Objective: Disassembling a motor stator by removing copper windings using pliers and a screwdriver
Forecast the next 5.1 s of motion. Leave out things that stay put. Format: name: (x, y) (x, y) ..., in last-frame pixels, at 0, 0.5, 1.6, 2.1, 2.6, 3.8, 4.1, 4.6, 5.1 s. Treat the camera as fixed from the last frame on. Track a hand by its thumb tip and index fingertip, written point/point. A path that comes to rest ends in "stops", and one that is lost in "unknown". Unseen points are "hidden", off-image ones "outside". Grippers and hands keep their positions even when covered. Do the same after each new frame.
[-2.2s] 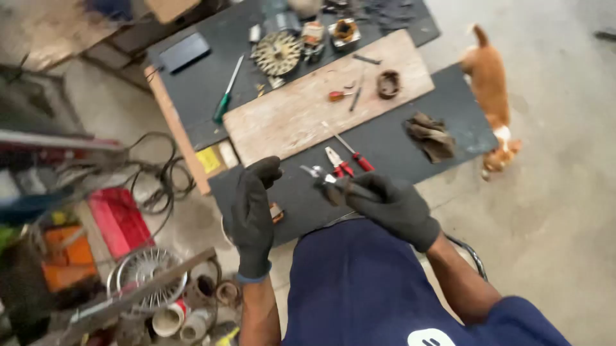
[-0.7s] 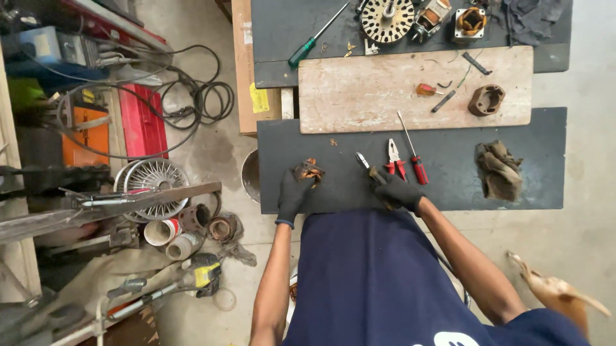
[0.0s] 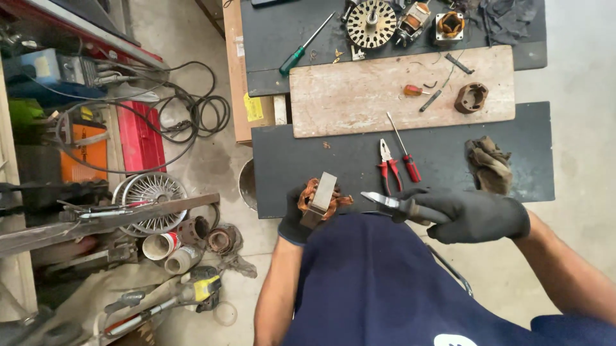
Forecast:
square motor stator with loose copper windings: (321, 197) (335, 194) (345, 188) (342, 187) (318, 193) (309, 176) (311, 175) (309, 180) (309, 175)
dark-handled diagonal cutters: (409, 207) (402, 185) (410, 186) (404, 175) (363, 162) (363, 171) stops
long red-handled screwdriver: (404, 152) (404, 152) (404, 152) (404, 152) (404, 152) (397, 215) (395, 209) (397, 204) (392, 197)
left hand: (312, 187)/(326, 188) (336, 196)/(332, 180) (357, 204)/(341, 179) (350, 192)/(336, 174) (311, 189)/(313, 181) (318, 183)/(294, 175) (322, 181)/(297, 172) (335, 184)/(297, 177) (326, 184)/(302, 183)
right hand: (437, 234)/(400, 219) (439, 207)/(408, 187) (465, 187)/(411, 181) (438, 187)/(403, 174) (359, 175)/(366, 165) (423, 242)/(417, 212) (418, 236)/(411, 206) (415, 226)/(407, 202) (410, 214)/(393, 195)

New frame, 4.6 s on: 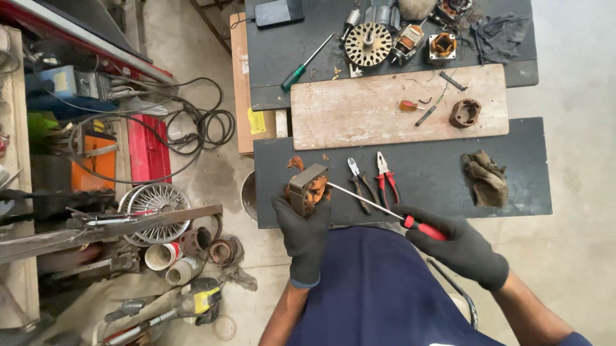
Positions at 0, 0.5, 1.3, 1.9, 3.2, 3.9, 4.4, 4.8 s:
square motor stator with loose copper windings: (308, 189) (308, 185) (295, 173) (311, 175) (327, 181) (332, 166) (325, 167) (313, 167)
long red-handled screwdriver: (390, 212) (385, 207) (352, 207) (370, 203) (388, 193) (403, 177) (382, 191) (368, 189)
left hand: (333, 193)/(296, 186) (324, 194)/(302, 192) (314, 176)/(288, 176) (331, 182)/(303, 175) (331, 182)/(315, 170) (340, 167)/(325, 157) (332, 173)/(312, 158) (319, 169)/(307, 158)
right hand: (409, 235)/(401, 211) (404, 223)/(389, 205) (363, 229)/(358, 203) (380, 217)/(375, 195) (413, 200)/(402, 199) (423, 185)/(410, 180) (410, 215)/(396, 197) (402, 211)/(384, 193)

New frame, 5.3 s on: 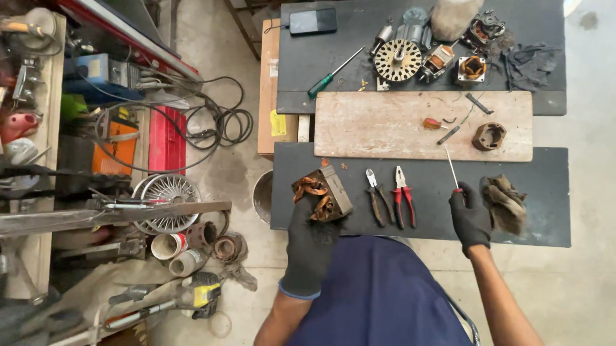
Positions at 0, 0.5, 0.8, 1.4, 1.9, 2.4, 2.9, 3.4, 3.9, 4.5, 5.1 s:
square motor stator with loose copper windings: (324, 194) (329, 203) (335, 237) (345, 237) (346, 234) (330, 188) (327, 194) (331, 184) (317, 177) (314, 172) (312, 174)
long red-handled screwdriver: (455, 183) (445, 194) (449, 195) (448, 192) (449, 191) (444, 192) (443, 197) (373, 202) (352, 190) (343, 186) (338, 197)
left hand: (325, 189)/(323, 184) (325, 210)/(332, 195) (312, 222)/(315, 210) (292, 218)/(285, 206) (322, 208)/(300, 190) (342, 196)/(325, 181) (323, 189)/(320, 182) (341, 191)/(325, 170) (317, 178)/(312, 162) (316, 176)/(305, 161) (321, 173)/(299, 166)
right hand: (456, 189)/(460, 185) (443, 214)/(448, 200) (445, 213)/(448, 198) (444, 212)/(448, 198) (445, 211)/(449, 198) (445, 209)/(448, 199) (443, 211)/(447, 201) (377, 209)/(374, 192) (359, 194)/(355, 186) (351, 179)/(345, 176) (330, 195)/(339, 204)

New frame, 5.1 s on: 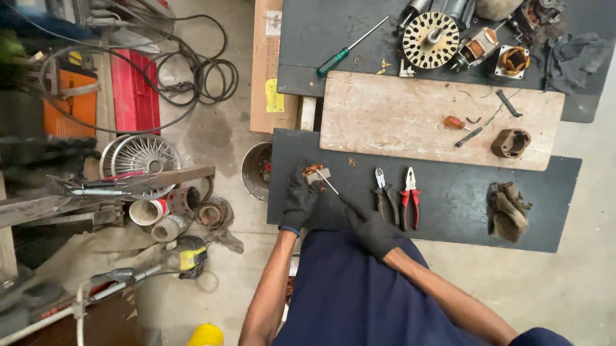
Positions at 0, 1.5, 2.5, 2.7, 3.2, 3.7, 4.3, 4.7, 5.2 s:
square motor stator with loose copper windings: (316, 176) (331, 178) (321, 178) (321, 178) (327, 186) (379, 233) (397, 242) (412, 253) (401, 247)
long red-handled screwdriver: (338, 193) (398, 200) (368, 201) stops
red-handled combination pliers: (411, 195) (411, 195) (411, 195) (408, 195) (406, 191) (424, 235) (416, 251) (422, 245) (425, 242)
left hand: (326, 177)/(300, 165) (340, 185)/(328, 166) (332, 183)/(314, 167) (332, 181)/(315, 165) (345, 184)/(317, 175) (386, 244)/(368, 230) (394, 258)/(413, 262) (394, 259)/(432, 281) (401, 269)/(420, 261)
right hand: (337, 210)/(345, 217) (399, 216)/(402, 202) (391, 202)/(401, 196) (399, 210)/(409, 210) (392, 211)/(407, 202) (420, 275)/(421, 239) (431, 305)/(417, 270) (455, 284)/(433, 270) (455, 276)/(465, 281)

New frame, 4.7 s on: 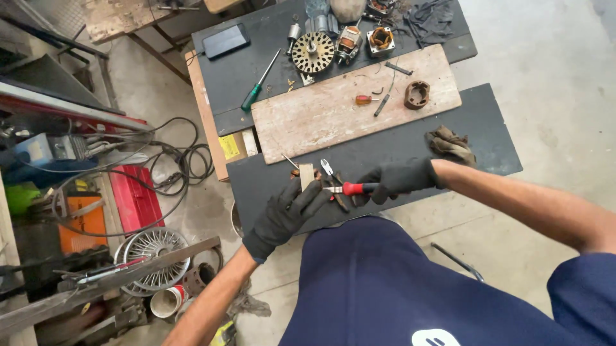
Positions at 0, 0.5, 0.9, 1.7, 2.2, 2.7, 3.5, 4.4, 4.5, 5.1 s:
square motor stator with loose copper windings: (307, 178) (296, 177) (291, 179) (297, 188) (275, 209) (269, 225) (283, 202) (341, 208) (342, 211) (302, 198)
red-handled combination pliers: (352, 188) (349, 182) (342, 167) (340, 174) (317, 190) (316, 204) (336, 199) (384, 183) (379, 184) (383, 158)
left hand: (301, 192)/(330, 191) (314, 200)/(310, 178) (309, 189)/(291, 163) (307, 194)/(289, 164) (294, 218)/(263, 185) (289, 240)/(270, 204) (296, 220)/(275, 182) (326, 198)/(323, 199) (324, 203)/(326, 203) (302, 208)/(280, 202)
right hand: (375, 199)/(358, 199) (366, 189)/(382, 192) (353, 169)/(358, 147) (347, 180)/(352, 179) (321, 189)/(333, 176) (333, 207)/(323, 200) (357, 197)/(342, 194) (412, 194)/(378, 176) (404, 195)/(371, 178) (371, 173)/(389, 156)

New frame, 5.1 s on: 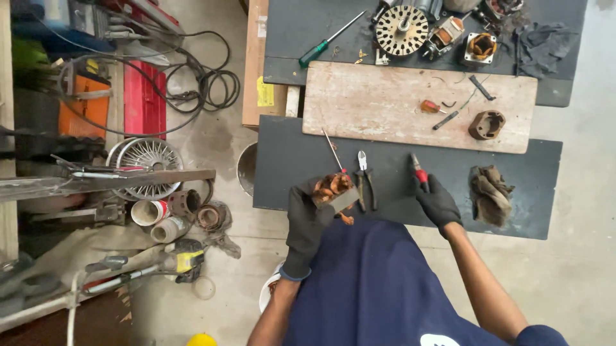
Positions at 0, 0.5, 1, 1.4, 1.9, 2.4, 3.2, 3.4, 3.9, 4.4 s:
square motor stator with loose copper windings: (336, 195) (309, 199) (315, 203) (325, 218) (334, 218) (323, 210) (296, 221) (286, 222) (272, 217) (309, 194)
red-handled combination pliers: (422, 176) (415, 181) (414, 181) (415, 181) (415, 182) (415, 181) (368, 201) (355, 212) (334, 245) (343, 254)
left hand: (332, 206)/(310, 189) (317, 220)/(285, 180) (298, 203)/(301, 175) (293, 198)/(322, 204) (300, 204)/(319, 200) (329, 233)/(314, 207) (294, 237)/(288, 216) (274, 224)/(277, 204) (283, 233)/(270, 204) (288, 186)/(305, 175)
right hand: (404, 188)/(426, 175) (403, 200)/(427, 181) (402, 201)/(425, 181) (402, 201)/(425, 182) (403, 201)/(426, 181) (402, 201)/(425, 182) (358, 241)/(352, 224) (347, 259)/(337, 211) (326, 279)/(325, 248) (355, 294)/(328, 266)

